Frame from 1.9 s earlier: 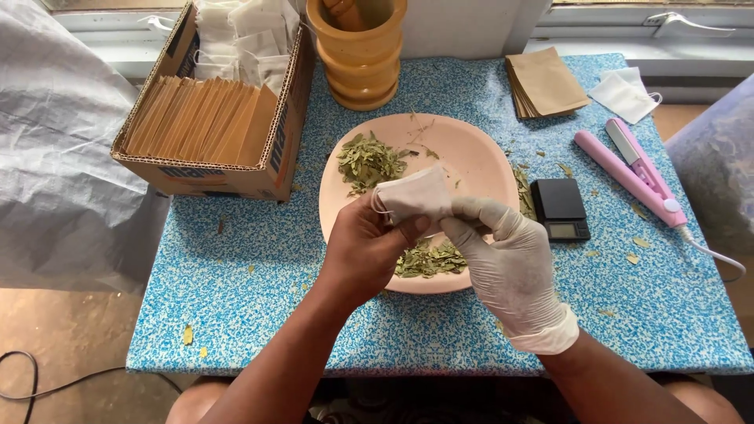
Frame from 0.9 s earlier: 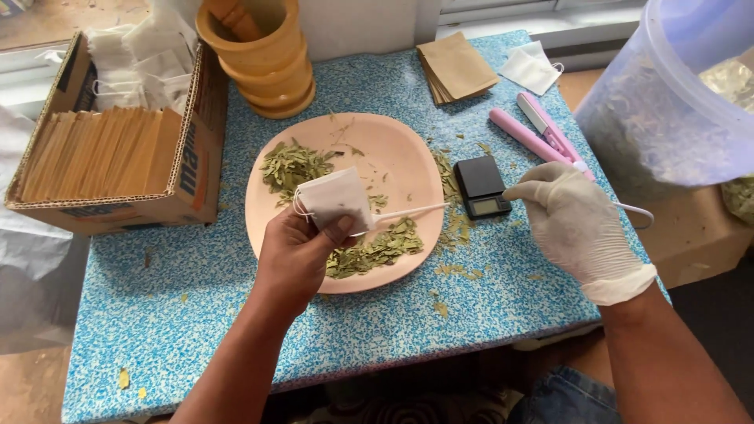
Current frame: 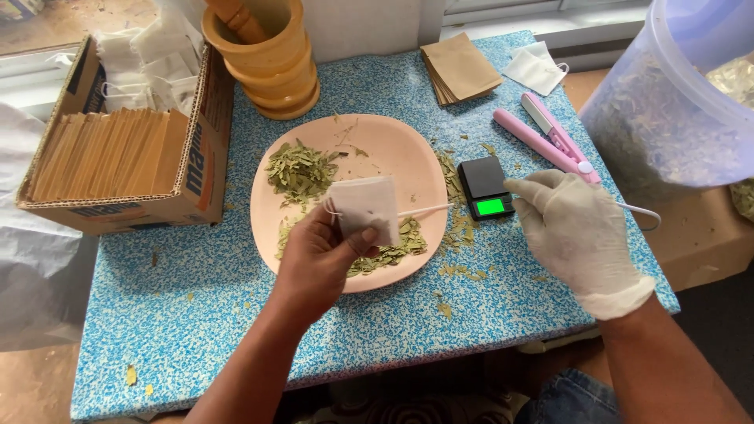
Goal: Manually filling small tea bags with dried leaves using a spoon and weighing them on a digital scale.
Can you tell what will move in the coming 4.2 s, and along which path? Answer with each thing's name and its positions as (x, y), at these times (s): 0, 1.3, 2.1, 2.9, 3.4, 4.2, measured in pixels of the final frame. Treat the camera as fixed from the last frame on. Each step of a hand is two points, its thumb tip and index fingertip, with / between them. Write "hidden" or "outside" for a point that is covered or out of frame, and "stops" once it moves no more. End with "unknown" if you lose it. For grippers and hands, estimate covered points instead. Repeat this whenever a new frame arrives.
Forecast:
white drawstring tea bag: (364, 211) (404, 224) (417, 216) (428, 200) (498, 152) (486, 166)
left hand: (374, 234)/(370, 205) (391, 228)/(388, 221) (387, 237)/(399, 240) (407, 243)/(376, 191) (372, 224)/(369, 197) (371, 228)/(371, 204)
right hand: (515, 197)/(509, 179) (409, 231)/(409, 232) (425, 222)/(423, 216) (434, 201)/(433, 192) (510, 160)/(509, 149) (500, 174)/(503, 151)

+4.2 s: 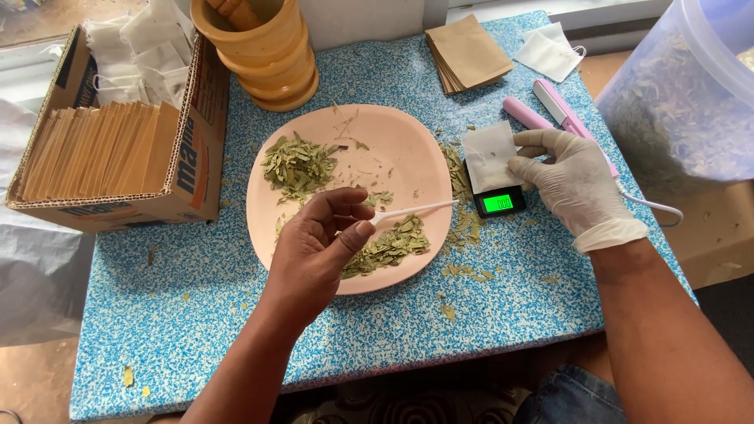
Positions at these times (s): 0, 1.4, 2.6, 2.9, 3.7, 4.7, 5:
white drawstring tea bag: (491, 158) (489, 165) (489, 165) (489, 165) (488, 147) (288, 183) (302, 190)
white plastic spoon: (403, 212) (403, 212) (403, 212) (403, 212) (403, 212) (380, 216) (384, 212)
left hand: (367, 226)/(368, 200) (354, 214)/(348, 186) (354, 216)/(351, 188) (354, 215)/(351, 189) (353, 213)/(350, 186) (288, 188)/(289, 163) (296, 194)/(301, 183)
right hand: (507, 166)/(510, 141) (519, 149)/(513, 138) (515, 155)/(512, 145) (510, 155)/(509, 143) (506, 154)/(505, 119) (389, 218)/(388, 204) (397, 220)/(401, 208)

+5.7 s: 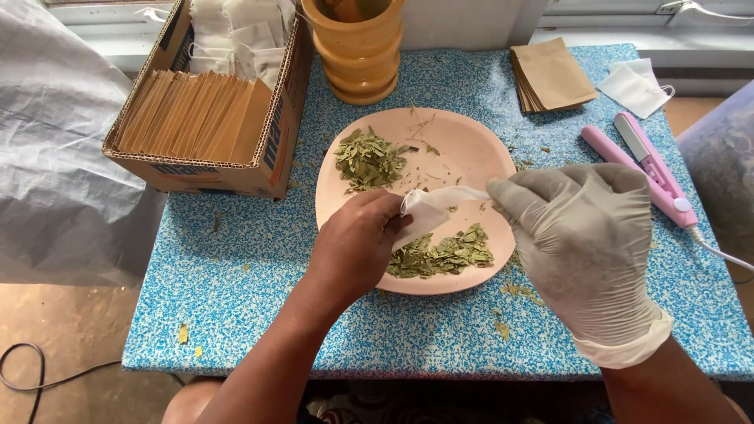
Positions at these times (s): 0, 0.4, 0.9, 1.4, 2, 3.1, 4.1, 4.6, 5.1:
white drawstring tea bag: (418, 216) (426, 211) (435, 202) (441, 206) (435, 208) (386, 166) (473, 195) (561, 162) (584, 175)
white plastic spoon: (474, 194) (474, 203) (486, 198) (488, 206) (487, 211) (487, 199) (476, 206) (471, 209) (471, 209)
left hand: (408, 218)/(402, 221) (420, 229)/(418, 184) (412, 226)/(416, 177) (416, 226)/(423, 186) (413, 221)/(416, 180) (375, 189)/(355, 143) (452, 225)/(444, 202) (439, 219)/(439, 200) (436, 222)/(438, 206)
right hand: (500, 194)/(492, 184) (484, 211)/(488, 193) (501, 203)/(501, 192) (493, 214)/(494, 194) (493, 219)/(491, 200) (499, 207)/(497, 193) (498, 197)/(496, 180) (581, 165)/(588, 146) (600, 174)/(592, 173)

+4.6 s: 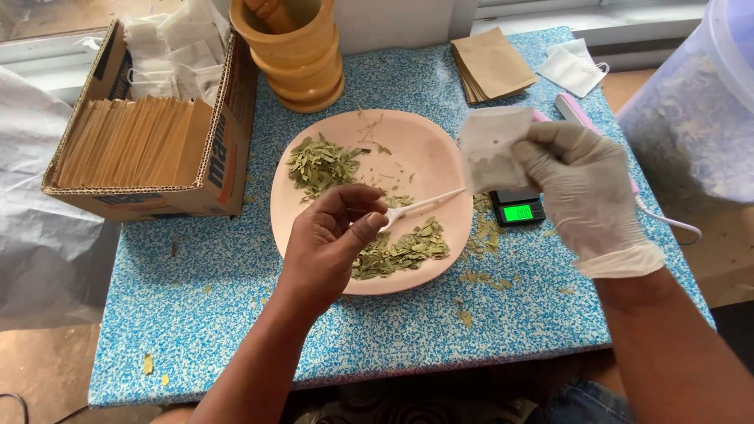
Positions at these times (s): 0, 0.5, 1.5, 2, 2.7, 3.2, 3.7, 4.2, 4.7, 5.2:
white drawstring tea bag: (496, 150) (524, 159) (514, 169) (514, 169) (514, 169) (514, 169) (514, 169) (514, 169) (514, 170) (492, 151)
left hand: (381, 219)/(381, 201) (380, 222)/(383, 206) (377, 222)/(380, 205) (380, 223)/(380, 207) (381, 223)/(383, 209) (382, 224)/(384, 208) (382, 224)/(384, 208) (383, 225)/(383, 209) (384, 225)/(384, 211) (404, 229)/(394, 183)
right hand: (515, 151)/(519, 132) (538, 157)/(531, 156) (546, 161)/(540, 159) (546, 156)/(538, 160) (547, 157)/(538, 161) (547, 157)/(540, 160) (547, 157)/(537, 161) (542, 158)/(538, 163) (530, 156)/(534, 158) (512, 168)/(509, 161)

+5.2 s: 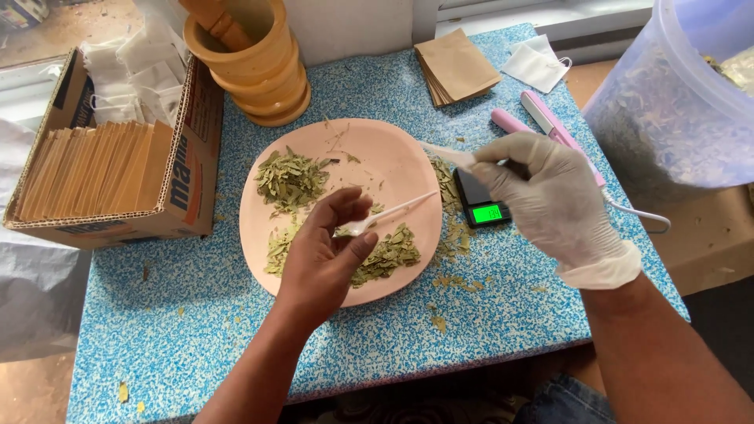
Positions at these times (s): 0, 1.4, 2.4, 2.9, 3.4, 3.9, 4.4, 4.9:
white drawstring tea bag: (450, 155) (350, 210) (350, 211) (350, 211) (351, 212) (375, 218) (389, 215) (382, 224)
left hand: (371, 238)/(360, 192) (359, 229)/(347, 198) (358, 230)/(346, 201) (360, 231)/(347, 200) (358, 229)/(348, 200) (380, 237)/(373, 211) (375, 234)/(370, 200) (361, 225)/(361, 200)
right hand: (472, 170)/(468, 164) (491, 180)/(468, 165) (504, 184)/(486, 158) (511, 198)/(490, 178) (508, 196)/(490, 179) (417, 232)/(407, 201) (411, 228)/(407, 206) (404, 235)/(397, 217)

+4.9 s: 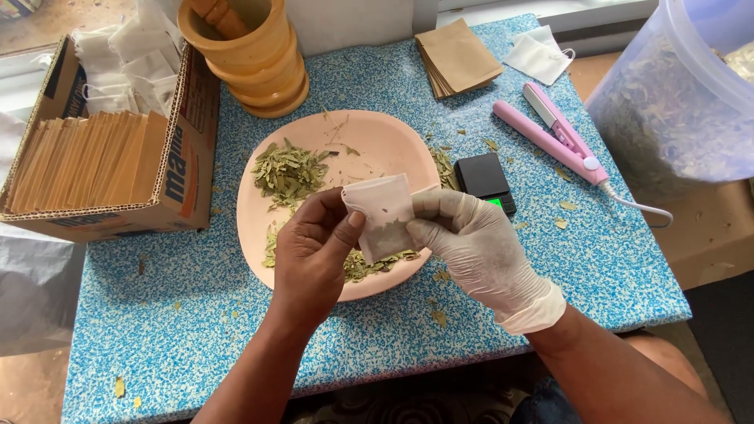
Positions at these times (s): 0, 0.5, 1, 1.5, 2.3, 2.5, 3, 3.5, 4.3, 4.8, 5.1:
white drawstring tea bag: (382, 217) (437, 163) (485, 153) (437, 177) (389, 204) (388, 204) (395, 207) (453, 166) (482, 168) stops
left hand: (360, 218)/(360, 192) (384, 238)/(363, 182) (369, 229)/(354, 180) (390, 234)/(379, 193) (387, 241)/(370, 191) (386, 241)/(369, 191) (393, 242)/(375, 190) (391, 241)/(374, 193) (387, 240)/(372, 192) stops
right hand: (404, 228)/(397, 210) (460, 182)/(454, 157) (503, 165)/(500, 152) (465, 196)/(461, 169) (512, 194)/(495, 175) (511, 195)/(497, 172) (445, 207)/(431, 175) (470, 173)/(470, 137) (499, 164)/(503, 140) (519, 150)/(517, 139) (520, 151)/(517, 139)

